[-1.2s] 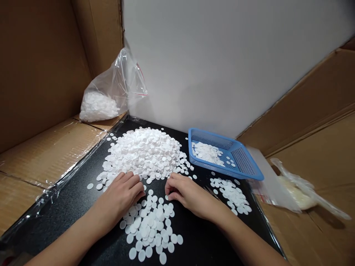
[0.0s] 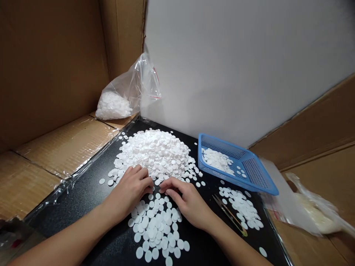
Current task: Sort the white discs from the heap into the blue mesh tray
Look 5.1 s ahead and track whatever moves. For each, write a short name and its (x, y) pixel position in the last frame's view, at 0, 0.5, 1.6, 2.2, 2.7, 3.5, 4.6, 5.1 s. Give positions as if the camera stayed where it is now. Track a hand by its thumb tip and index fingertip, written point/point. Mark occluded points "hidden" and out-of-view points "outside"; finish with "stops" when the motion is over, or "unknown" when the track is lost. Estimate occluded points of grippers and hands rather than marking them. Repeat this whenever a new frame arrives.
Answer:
left hand: (150, 185)/(151, 190) (150, 191)/(150, 197) (138, 176)/(141, 181) (154, 191)/(161, 195) (156, 188)/(156, 188) (149, 195)/(154, 199) (144, 194)/(156, 199) (148, 187)/(155, 191)
right hand: (169, 188)/(161, 191) (161, 186)/(157, 190) (159, 186)/(156, 191) (155, 188)/(162, 194) (159, 186)/(166, 192) (162, 184)/(160, 189) (164, 185)/(163, 190) (164, 187)/(161, 191)

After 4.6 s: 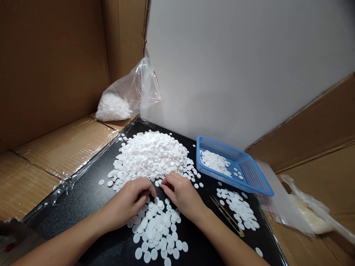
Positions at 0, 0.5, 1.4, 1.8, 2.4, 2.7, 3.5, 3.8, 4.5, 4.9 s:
left hand: (144, 195)/(155, 200) (148, 188)/(155, 192) (148, 183)/(156, 186) (146, 185)/(155, 186) (152, 191)/(157, 194) (150, 192)/(154, 194) (157, 195)/(159, 194) (155, 202)/(157, 208) (149, 187)/(154, 191) (151, 194)/(156, 198)
right hand: (163, 186)/(162, 191) (164, 188)/(160, 192) (164, 195)/(164, 198) (161, 186)/(158, 190) (162, 186)/(154, 187) (165, 188)/(166, 191) (164, 184)/(161, 184) (162, 181)/(161, 186) (163, 188)/(158, 188) (166, 192)/(165, 196)

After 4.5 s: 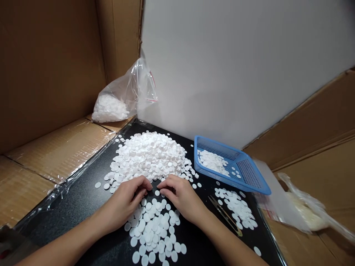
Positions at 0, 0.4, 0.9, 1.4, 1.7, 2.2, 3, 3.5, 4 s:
left hand: (147, 189)/(151, 193) (148, 197)/(154, 201) (144, 187)/(152, 187) (143, 191)/(152, 189) (145, 189)/(154, 185) (148, 180)/(151, 186) (153, 186)/(157, 192) (157, 182)/(160, 186) (157, 177)/(160, 184)
right hand: (161, 190)/(156, 190) (164, 193)/(163, 198) (161, 191)/(163, 195) (170, 186)/(171, 190) (163, 188)/(161, 191) (170, 187)/(171, 190) (169, 185)/(168, 187) (170, 185)/(171, 191) (165, 184)/(166, 187)

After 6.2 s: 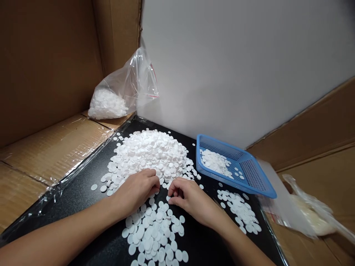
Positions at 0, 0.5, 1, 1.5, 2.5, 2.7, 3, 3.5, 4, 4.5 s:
left hand: (154, 187)/(156, 193) (148, 175)/(152, 182) (148, 189)/(152, 196) (150, 204)/(150, 215) (144, 195)/(144, 204) (143, 183)/(145, 193) (147, 183)/(151, 189) (153, 189)/(157, 190) (165, 185)/(164, 189) (155, 192)/(156, 199)
right hand: (171, 201)/(170, 199) (160, 190)/(155, 190) (174, 190)/(172, 192) (164, 198)/(163, 203) (159, 190)/(158, 190) (157, 188)/(155, 192) (157, 186)/(156, 190) (171, 188)/(174, 191) (167, 185)/(171, 189) (170, 189)/(165, 192)

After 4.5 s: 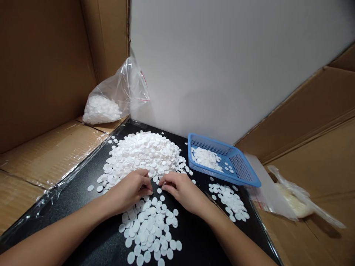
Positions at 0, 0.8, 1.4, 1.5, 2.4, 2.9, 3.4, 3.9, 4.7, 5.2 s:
brass thread snips: (220, 210) (220, 210) (220, 210) (220, 210) (200, 184) (195, 189) (196, 190) stops
white disc: hidden (170, 185) (185, 202) (184, 202) (193, 189) (195, 188) (196, 190) (197, 191) (194, 192) (198, 190)
left hand: (150, 190)/(151, 196) (151, 203)/(163, 202) (171, 209)/(176, 205) (188, 208)/(188, 202) (201, 193)/(197, 180) (201, 190)/(198, 179) (204, 193)/(201, 180) (204, 195)/(202, 182) (202, 195)/(203, 178) (203, 193)/(205, 174)
right hand: (163, 186)/(159, 189) (170, 182)/(171, 184) (182, 196)/(189, 197) (184, 196)/(191, 200) (211, 188)/(200, 173) (202, 194)/(193, 178) (205, 196)/(194, 180) (206, 197)/(194, 181) (211, 194)/(200, 180) (206, 197)/(196, 180)

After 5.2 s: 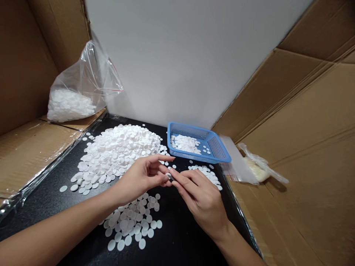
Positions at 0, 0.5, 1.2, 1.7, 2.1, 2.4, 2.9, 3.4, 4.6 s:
brass thread snips: (172, 178) (174, 176) (171, 179) (171, 180) (171, 180) (173, 177) (191, 171) (190, 174) (192, 186)
white disc: (169, 176) (169, 177) (168, 178) (168, 178) (168, 179) (168, 179) (170, 181) (125, 197) hidden
left hand: (173, 177)/(176, 160) (173, 178)/(176, 160) (170, 180)/(170, 152) (169, 179)/(170, 152) (170, 179)/(171, 153) (170, 180)/(172, 154) (172, 183)/(178, 165) (126, 193)/(121, 202) (133, 181)/(136, 185)
right hand: (177, 181)/(166, 166) (181, 178)/(170, 166) (176, 181)/(166, 169) (177, 181)/(167, 170) (177, 182)/(167, 171) (180, 178)/(171, 169) (191, 172)/(188, 168) (186, 173)/(187, 175) (147, 177)/(149, 181)

